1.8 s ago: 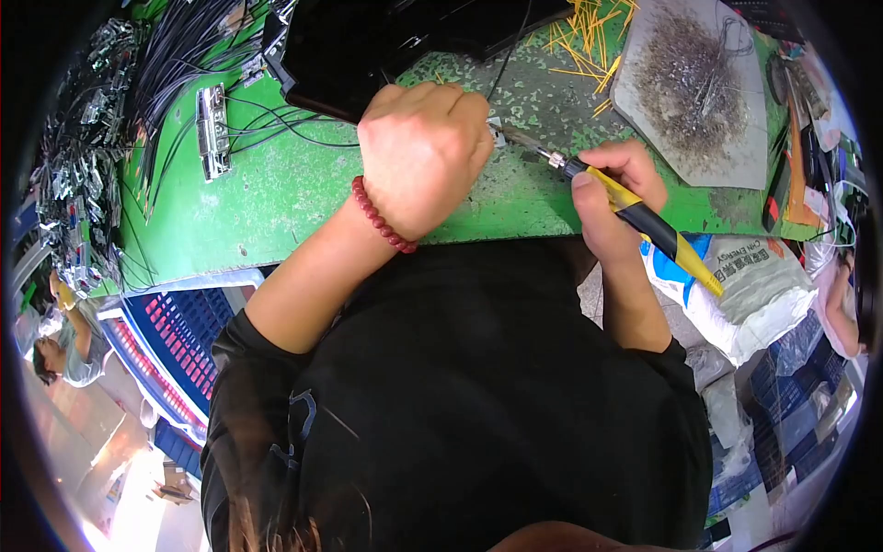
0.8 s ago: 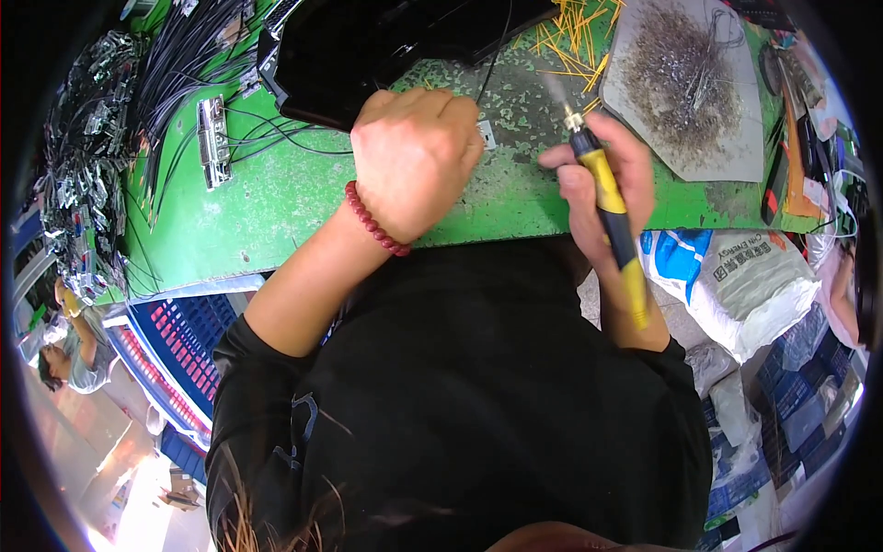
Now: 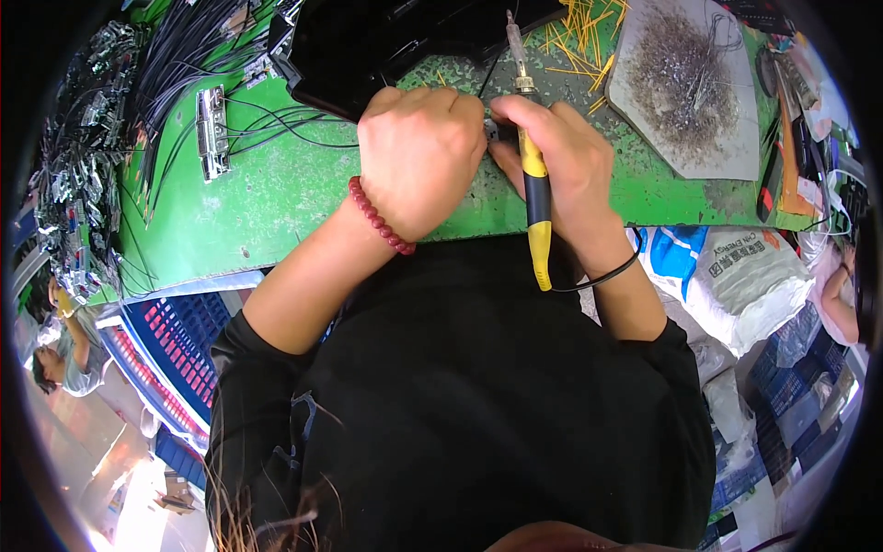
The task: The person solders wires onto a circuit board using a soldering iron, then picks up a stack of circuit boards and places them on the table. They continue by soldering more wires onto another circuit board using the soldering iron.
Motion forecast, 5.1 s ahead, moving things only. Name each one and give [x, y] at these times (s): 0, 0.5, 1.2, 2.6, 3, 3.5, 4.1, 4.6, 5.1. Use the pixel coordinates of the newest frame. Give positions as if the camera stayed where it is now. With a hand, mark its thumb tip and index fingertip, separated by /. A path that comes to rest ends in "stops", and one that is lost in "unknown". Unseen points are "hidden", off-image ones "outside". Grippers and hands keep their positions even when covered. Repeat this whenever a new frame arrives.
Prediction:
yellow and black soldering iron: [534, 166] [639, 197] [614, 196] [576, 187] [551, 189] [557, 189] [535, 149] [524, 154] [735, 215]
left hand: [475, 123]/[460, 129] [473, 121]/[462, 127] [473, 122]/[465, 126] [471, 120]/[460, 124] [474, 123]/[464, 128] [466, 145]/[463, 145] [469, 133]/[467, 133] [471, 142]/[468, 141] [460, 135]/[459, 145]
right hand: [501, 144]/[499, 106] [599, 175]/[602, 116] [559, 171]/[572, 156] [530, 159]/[527, 132] [515, 165]/[513, 148] [528, 170]/[518, 150] [500, 146]/[499, 114] [499, 137]/[497, 110] [729, 181]/[728, 159]

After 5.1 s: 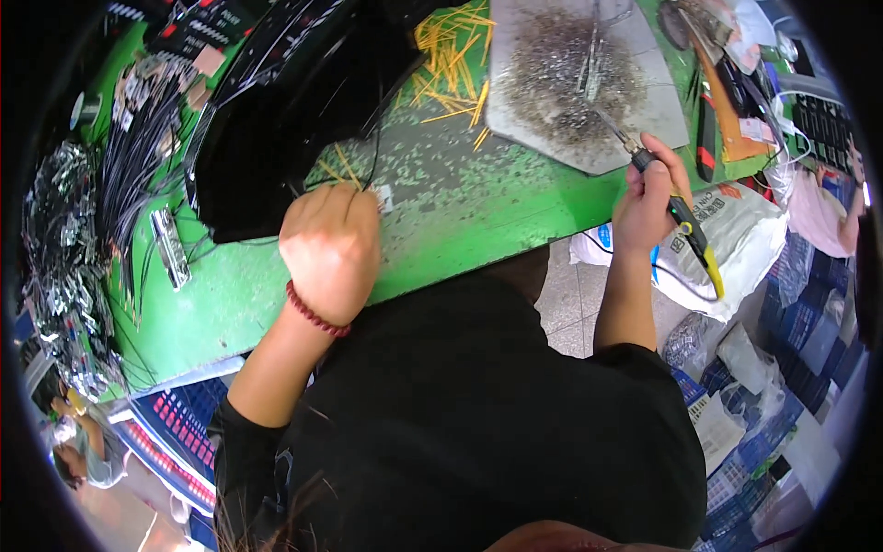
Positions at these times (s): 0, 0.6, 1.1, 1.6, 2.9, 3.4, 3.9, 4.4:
yellow and black soldering iron: [666, 192] [663, 183] [624, 205] [516, 228] [515, 225] [468, 200] [465, 204] [466, 207]
small circuit board with wires: [384, 199] [388, 195] [386, 198] [381, 199] [385, 194] [399, 183] [407, 160] hidden
left hand: [364, 207]/[363, 217] [370, 201]/[370, 200] [371, 207]/[370, 208] [374, 214]/[370, 219] [371, 202]/[371, 195] [378, 195]/[373, 177] [392, 181]/[398, 159] [399, 162]/[409, 138]
right hand: [649, 160]/[644, 136] [639, 148]/[642, 142] [599, 178]/[602, 167] [466, 220]/[476, 203] [468, 203]/[466, 174] [422, 180]/[426, 157] [439, 190]/[430, 172] [450, 192]/[435, 178]

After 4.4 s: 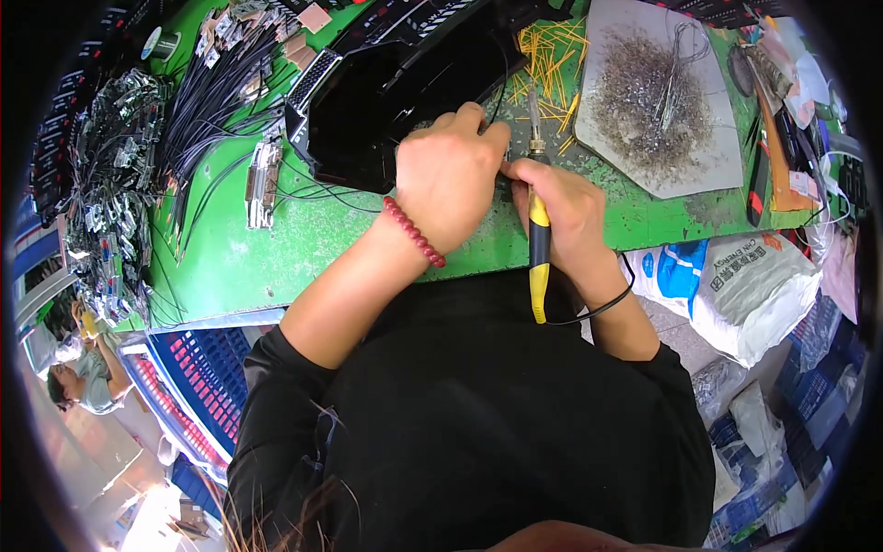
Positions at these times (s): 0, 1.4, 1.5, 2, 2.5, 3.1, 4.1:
yellow and black soldering iron: [538, 207] [545, 205] [548, 203] [547, 202] [560, 201] [601, 212] [606, 202]
small circuit board with wires: hidden [495, 148] [506, 152] [504, 151] [509, 162] stops
left hand: [483, 153]/[497, 132] [467, 150]/[484, 137] [481, 140]/[507, 125] [480, 164]/[486, 152] [497, 189]/[502, 179] [510, 193]/[507, 185] [499, 179]/[494, 175]
right hand: [524, 190]/[516, 174] [516, 184]/[515, 167] [519, 182]/[521, 165] [517, 183]/[521, 166] [524, 181]/[528, 161] [539, 202]/[576, 157] [560, 174]/[584, 144]

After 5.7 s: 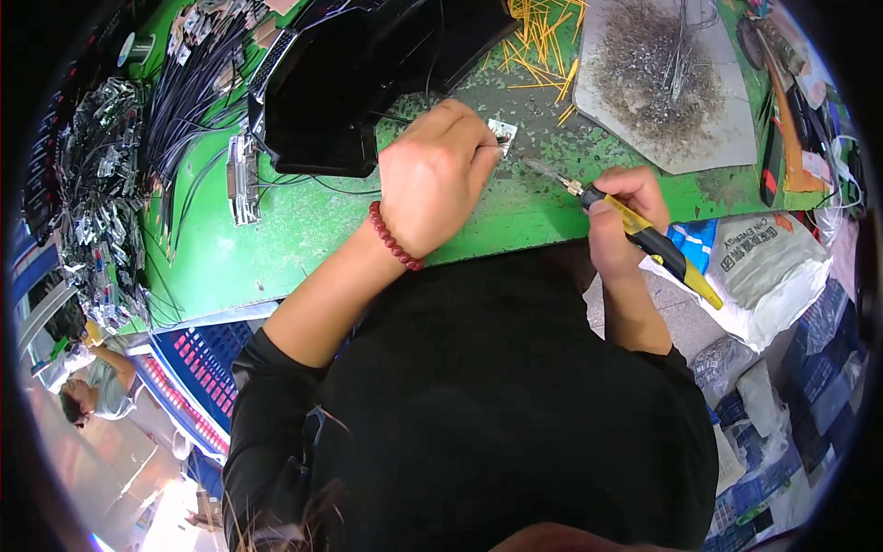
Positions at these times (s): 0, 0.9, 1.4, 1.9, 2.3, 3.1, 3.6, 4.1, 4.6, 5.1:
yellow and black soldering iron: [631, 224] [620, 225] [624, 223] [618, 223] [624, 209] [551, 183] [621, 141] [659, 174] [644, 218] [539, 247]
black plastic toy car body: [370, 66] [370, 66] [370, 66] [370, 66] [370, 66] [370, 66] [388, 23] [447, 56] [447, 56] [273, 153]
small circuit board with wires: [502, 135] [502, 135] [502, 135] [502, 135] [502, 135] [495, 153] [515, 114] [589, 127] [559, 177] [387, 208]
long silver circuit board with black wires: [243, 179] [243, 179] [243, 179] [243, 179] [243, 179] [243, 179] [235, 199] hidden outside [296, 20]
right hand: [595, 199]/[605, 186] [577, 204]/[590, 191] [583, 204]/[597, 191] [574, 201]/[588, 189] [590, 185]/[610, 159] [502, 158]/[496, 147] [527, 122]/[577, 66] [610, 133]/[656, 108] [576, 181]/[634, 144] [407, 182]/[418, 176]

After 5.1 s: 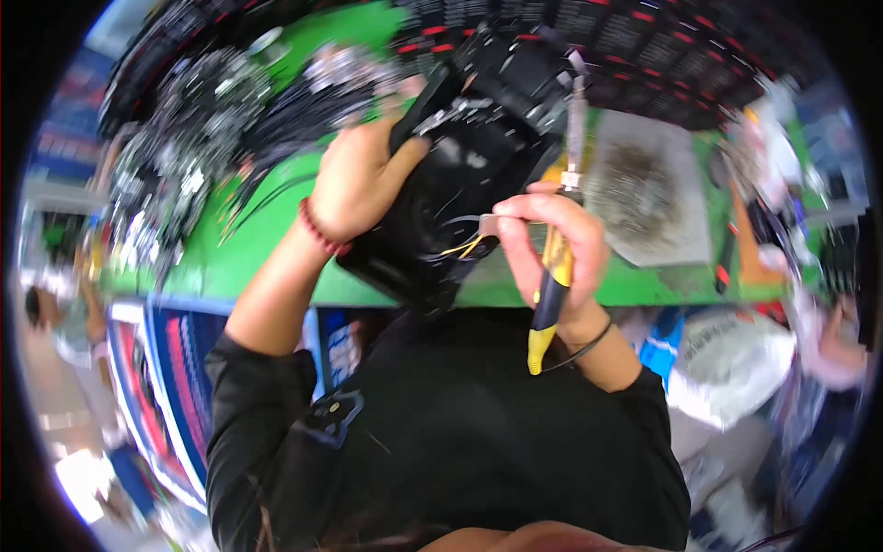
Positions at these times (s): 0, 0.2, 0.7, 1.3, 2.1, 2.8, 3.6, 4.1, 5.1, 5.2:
yellow and black soldering iron: [559, 248] [444, 271] [566, 232] [591, 280] [620, 229] [628, 282] [620, 281] [572, 247] [666, 314] [671, 312]
black plastic toy car body: [462, 172] [335, 204] [227, 360] hidden hidden hidden hidden hidden hidden hidden
small circuit board with wires: [490, 224] [392, 261] [268, 364] hidden hidden hidden hidden hidden hidden hidden
long silver circuit board with black wires: [455, 113] [328, 103] hidden hidden hidden hidden hidden hidden hidden hidden
small circuit board with black cable: hidden hidden hidden hidden [393, 138] [393, 138] [373, 157] [529, 238] [510, 234] [510, 234]
left hand: [422, 144]/[411, 141] [318, 156]/[318, 164] [222, 378]/[227, 378] [348, 327]/[354, 333] [322, 295]/[327, 295] [509, 184]/[515, 141] [397, 152]/[398, 143] [404, 230]/[405, 225] [578, 146]/[576, 141] [598, 165]/[587, 157]
right hand: [501, 216]/[526, 200] [400, 246]/[383, 246] [531, 203]/[547, 173] [571, 250]/[581, 231] [600, 198]/[603, 185] [613, 259]/[619, 243] [601, 253]/[609, 238] [542, 233]/[549, 208] [664, 299]/[664, 270] [671, 293]/[670, 270]

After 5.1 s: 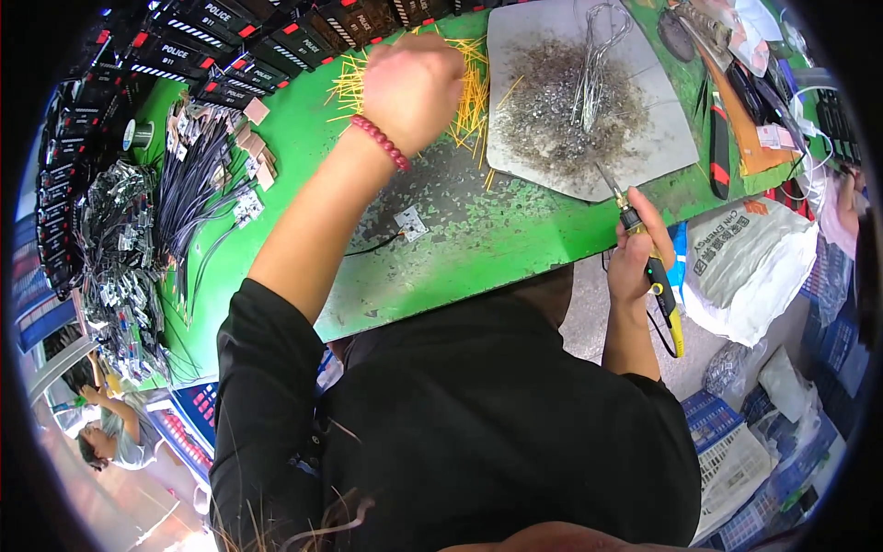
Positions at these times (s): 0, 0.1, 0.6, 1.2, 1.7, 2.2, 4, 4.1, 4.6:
yellow and black soldering iron: [646, 251] [653, 244] [666, 242] [671, 209] [654, 220] [533, 247] [585, 240] [589, 240] [527, 260]
short yellow wire: hidden hidden hidden [442, 77] [383, 246] [394, 243] [386, 251] [386, 251] hidden
short yellow wire: hidden hidden hidden hidden hidden hidden [409, 129] [392, 182] hidden
left hand: [456, 74]/[450, 70] [495, 84]/[477, 79] [499, 82]/[484, 76] [431, 85]/[438, 71] [375, 251]/[372, 249] [396, 242]/[390, 245] [392, 147]/[385, 141] [391, 193]/[383, 191] [407, 234]/[399, 237]
right hand: [637, 236]/[631, 187] [647, 222]/[640, 185] [653, 214]/[661, 190] [637, 178]/[647, 171] [627, 206]/[636, 184] [495, 241]/[504, 223] [556, 229]/[560, 209] [560, 224]/[565, 208] [490, 252]/[498, 234]

